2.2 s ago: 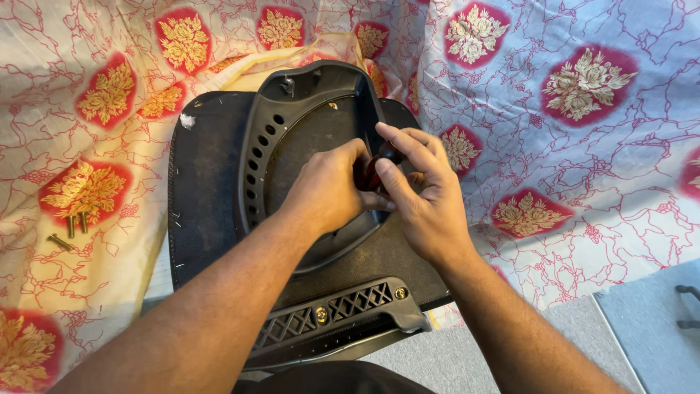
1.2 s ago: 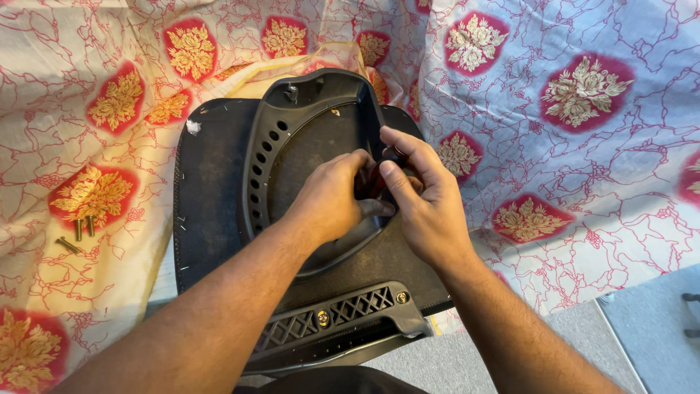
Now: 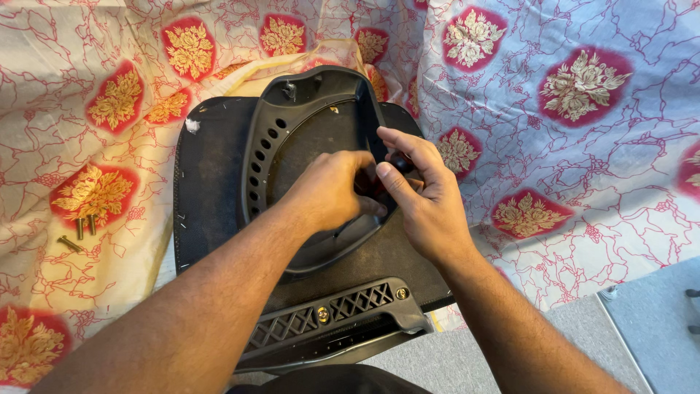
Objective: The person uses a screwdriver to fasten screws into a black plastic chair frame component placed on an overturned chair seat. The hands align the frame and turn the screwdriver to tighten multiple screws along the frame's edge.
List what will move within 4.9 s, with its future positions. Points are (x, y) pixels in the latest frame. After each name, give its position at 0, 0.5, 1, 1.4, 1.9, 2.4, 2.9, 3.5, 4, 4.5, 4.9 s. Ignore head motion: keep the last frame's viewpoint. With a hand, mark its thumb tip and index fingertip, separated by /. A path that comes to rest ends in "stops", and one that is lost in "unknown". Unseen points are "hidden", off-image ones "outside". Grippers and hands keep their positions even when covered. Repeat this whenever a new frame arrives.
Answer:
red and black screwdriver: (374, 182) (376, 174) (379, 177) (377, 190) (377, 191) (378, 194) (390, 199) (404, 193) (419, 189) (419, 196) (427, 199)
left hand: (381, 211)/(376, 182) (388, 208)/(373, 179) (381, 208)/(373, 180) (352, 273)/(316, 237) (342, 268)/(320, 241) (341, 271)/(323, 238) (339, 245)/(332, 232) (334, 235)/(332, 237) (337, 239)/(339, 234) (131, 187)/(119, 185) (101, 204)/(91, 198)
right hand: (382, 173)/(381, 136) (388, 164)/(386, 131) (394, 168)/(399, 130) (388, 168)/(392, 143) (388, 172)/(405, 140) (389, 180)/(402, 138) (405, 188)/(417, 153) (425, 181)/(442, 150) (446, 177)/(473, 150) (449, 183)/(477, 161) (455, 189)/(483, 166)

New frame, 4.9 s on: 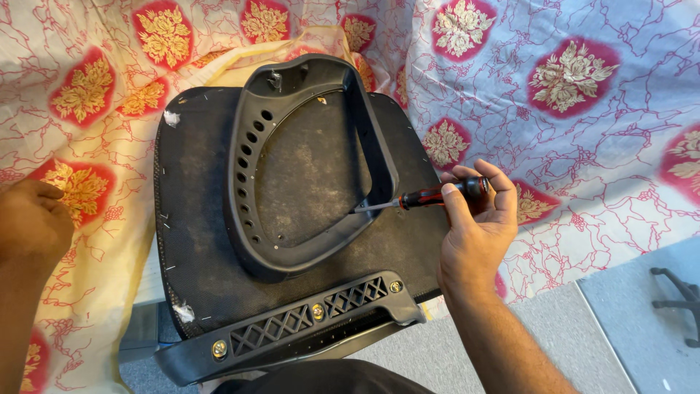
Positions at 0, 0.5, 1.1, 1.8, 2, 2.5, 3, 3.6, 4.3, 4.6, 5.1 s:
red and black screwdriver: (421, 198) (416, 197) (399, 200) (423, 207) (427, 204) (410, 198) (405, 204) (403, 201) stops
black plastic armrest frame with holes: (248, 163) (248, 163) (272, 168) (284, 167) (282, 161) (279, 158) stops
left hand: (75, 208)/(63, 202) (106, 176)/(86, 168) (276, 205)/(235, 205) (363, 270)/(347, 234) (368, 266)/(348, 234) (367, 272)/(351, 241) (365, 272)/(348, 240) stops
right hand: (450, 187)/(477, 164) (446, 183)/(474, 158) (433, 187)/(447, 165) (449, 195)/(464, 169) (454, 189)/(473, 163) (429, 180)/(444, 158) (407, 190)/(441, 160) (414, 189)/(439, 151) (408, 189)/(428, 148) (417, 184)/(431, 149) (408, 184)/(428, 148)

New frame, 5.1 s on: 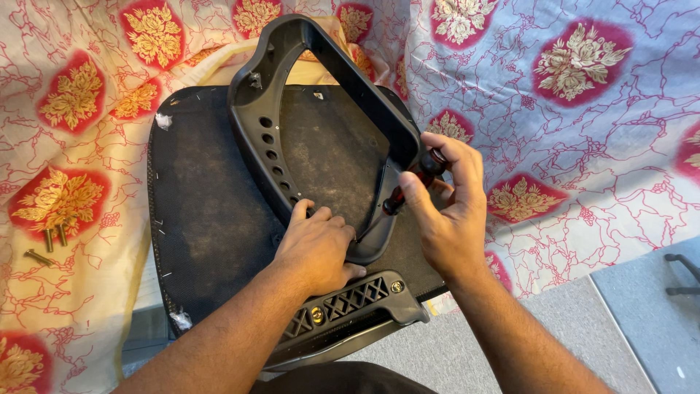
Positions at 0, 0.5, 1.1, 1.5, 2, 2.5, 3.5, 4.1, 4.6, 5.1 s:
red and black screwdriver: (398, 198) (401, 197) (403, 195) (402, 195) (400, 190) (400, 192) (414, 192) (477, 175) (415, 206) (386, 236)
black plastic armrest frame with holes: (273, 155) (272, 157) (272, 157) (273, 156) (273, 156) (272, 156) (273, 157) (277, 157) (279, 171) (280, 169)
left hand: (364, 274)/(345, 242) (364, 275)/(344, 242) (364, 276)/(344, 245) (364, 275)/(344, 243) (364, 275)/(344, 243) (364, 273)/(344, 241) (367, 274)/(348, 241) (363, 235)/(361, 236) (230, 176)/(226, 171) (66, 221)/(60, 219)
right hand: (408, 183)/(427, 144) (404, 177)/(432, 133) (421, 177)/(433, 137) (417, 168)/(429, 135) (418, 175)/(443, 130) (410, 181)/(435, 136) (427, 177)/(454, 136) (501, 156)/(550, 128) (392, 209)/(396, 173) (363, 242)/(364, 204)

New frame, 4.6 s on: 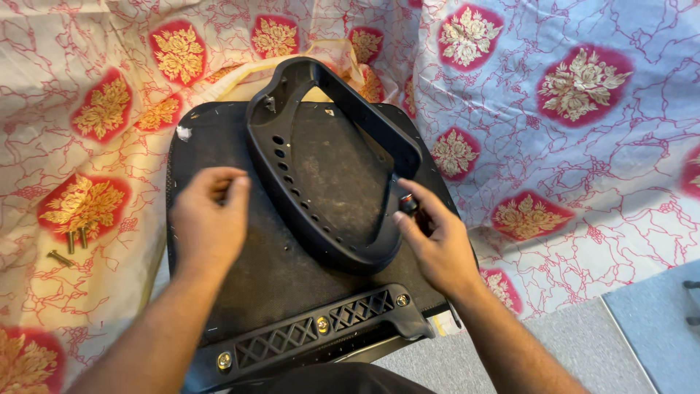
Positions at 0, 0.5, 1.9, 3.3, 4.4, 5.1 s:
red and black screwdriver: (418, 217) (388, 245) (418, 240) (439, 249) (430, 232) (393, 188)
black plastic armrest frame with holes: (288, 178) (288, 177) (307, 204) (316, 231) (303, 233) (296, 232)
left hand: (241, 182)/(237, 177) (85, 220)/(80, 218) (333, 239)/(311, 197) (369, 263)/(334, 251) (367, 255)/(338, 239) (363, 256)/(340, 232)
right hand: (395, 219)/(400, 184) (366, 250)/(368, 213) (397, 250)/(403, 215) (416, 252)/(422, 221) (410, 217)/(413, 195) (401, 179)/(431, 142)

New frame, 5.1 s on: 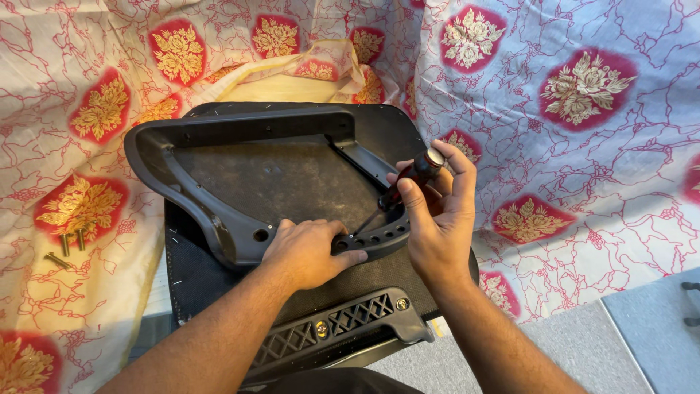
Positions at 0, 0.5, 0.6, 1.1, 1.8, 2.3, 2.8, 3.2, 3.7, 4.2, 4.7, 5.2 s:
red and black screwdriver: (396, 193) (378, 188) (377, 186) (367, 180) (367, 179) (371, 183) (371, 183) (372, 182) (372, 179) (375, 183) (367, 184) (369, 183)
right hand: (405, 183)/(435, 146) (375, 179)/(408, 138) (369, 180)/(402, 137) (354, 184)/(374, 134) (366, 165)/(376, 124) (368, 165)/(383, 123) (371, 165)/(377, 123) (376, 168)/(386, 123) (369, 170)/(380, 129) (368, 168)/(386, 126) (363, 169)/(377, 125) (372, 170)/(383, 128)

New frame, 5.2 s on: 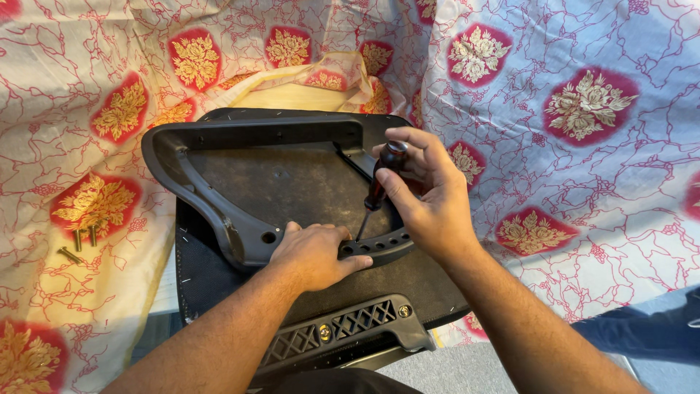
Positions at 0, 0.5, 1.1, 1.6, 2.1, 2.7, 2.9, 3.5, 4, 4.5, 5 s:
red and black screwdriver: (377, 190) (385, 191) (382, 189) (378, 192) (386, 193) (382, 193) (396, 185) (427, 247) (410, 248) stops
left hand: (371, 265)/(344, 241) (371, 267)/(343, 242) (371, 267)/(343, 241) (372, 267)/(344, 242) (372, 266)/(343, 244) (371, 265)/(343, 244) (371, 267)/(343, 249) (358, 240)/(355, 240) (366, 241)/(353, 240) (384, 270)/(351, 242) (359, 242)/(356, 237)
right hand: (380, 177)/(393, 138) (388, 172)/(394, 137) (384, 166)/(398, 140) (386, 173)/(392, 139) (398, 176)/(390, 139) (390, 181)/(395, 135) (407, 171)/(422, 121) (395, 261)/(408, 215) (383, 259)/(394, 224) stops

